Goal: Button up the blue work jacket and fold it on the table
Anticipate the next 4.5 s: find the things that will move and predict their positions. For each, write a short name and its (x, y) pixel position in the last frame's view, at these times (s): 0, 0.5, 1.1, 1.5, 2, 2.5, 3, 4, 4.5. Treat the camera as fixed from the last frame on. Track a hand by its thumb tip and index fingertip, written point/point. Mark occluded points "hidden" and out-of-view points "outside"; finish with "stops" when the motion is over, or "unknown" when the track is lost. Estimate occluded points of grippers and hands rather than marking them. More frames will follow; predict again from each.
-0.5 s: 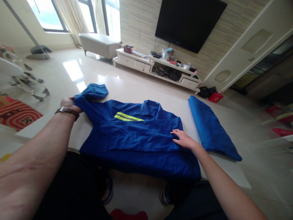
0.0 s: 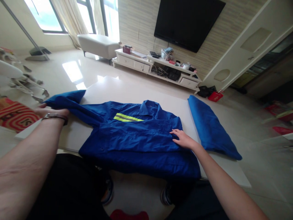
blue work jacket with reflective stripes: (141, 141) (143, 142) (146, 140) (147, 138) (145, 134) (143, 131) (145, 128) (145, 139) (145, 138)
right hand: (173, 139)/(170, 133) (176, 131)/(173, 129) (182, 131)/(183, 125) (182, 141)/(181, 131) (176, 137)/(172, 125) (175, 150)/(171, 132) (170, 180)/(158, 150) (212, 198)/(200, 186) (214, 125)/(211, 121)

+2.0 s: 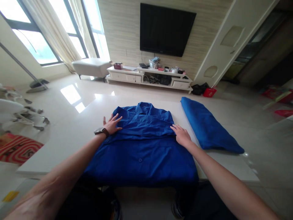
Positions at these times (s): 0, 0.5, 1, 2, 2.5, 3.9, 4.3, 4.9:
blue work jacket with reflective stripes: (143, 144) (140, 141) (141, 138) (139, 151) (139, 150) outside (189, 192) (217, 118)
left hand: (125, 130)/(124, 118) (118, 142)/(116, 132) (97, 158)/(92, 145) (60, 197)/(72, 183) unknown
right hand: (173, 141)/(168, 130) (174, 155)/(168, 137) (174, 188)/(157, 158) (212, 200)/(201, 189) (199, 126)/(197, 122) outside outside (231, 132)/(228, 126)

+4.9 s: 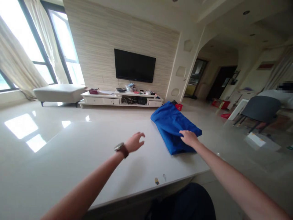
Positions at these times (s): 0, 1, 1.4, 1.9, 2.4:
blue work jacket with reflective stripes: (173, 128) (167, 145) (139, 164) (123, 163) (81, 167)
left hand: (143, 142)/(145, 139) (107, 181)/(111, 170) (98, 175)/(105, 170) (94, 178)/(93, 171) (31, 184)/(21, 178)
right hand: (182, 137)/(180, 133) (152, 163)/(151, 157) (119, 192)/(121, 173) (139, 180)/(142, 167) (94, 182)/(104, 165)

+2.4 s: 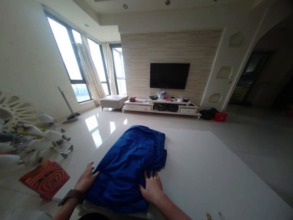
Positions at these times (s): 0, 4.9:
blue work jacket with reflective stripes: (128, 165) (183, 180)
left hand: (100, 168)/(96, 161) outside
right hand: (139, 184)/(145, 169) (222, 182)/(219, 178)

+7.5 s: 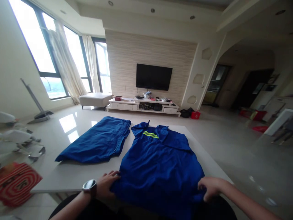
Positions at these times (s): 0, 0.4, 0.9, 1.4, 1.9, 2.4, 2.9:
left hand: (112, 196)/(121, 180) (132, 169)/(135, 160) (128, 166)/(132, 160) (128, 165)/(132, 160) (132, 155)/(133, 154) (149, 132)/(149, 131) unknown
right hand: (208, 199)/(199, 190) (181, 178)/(179, 166) (158, 142)/(159, 140) (209, 136)/(211, 133) (184, 158)/(182, 153) (184, 158)/(182, 153) unknown

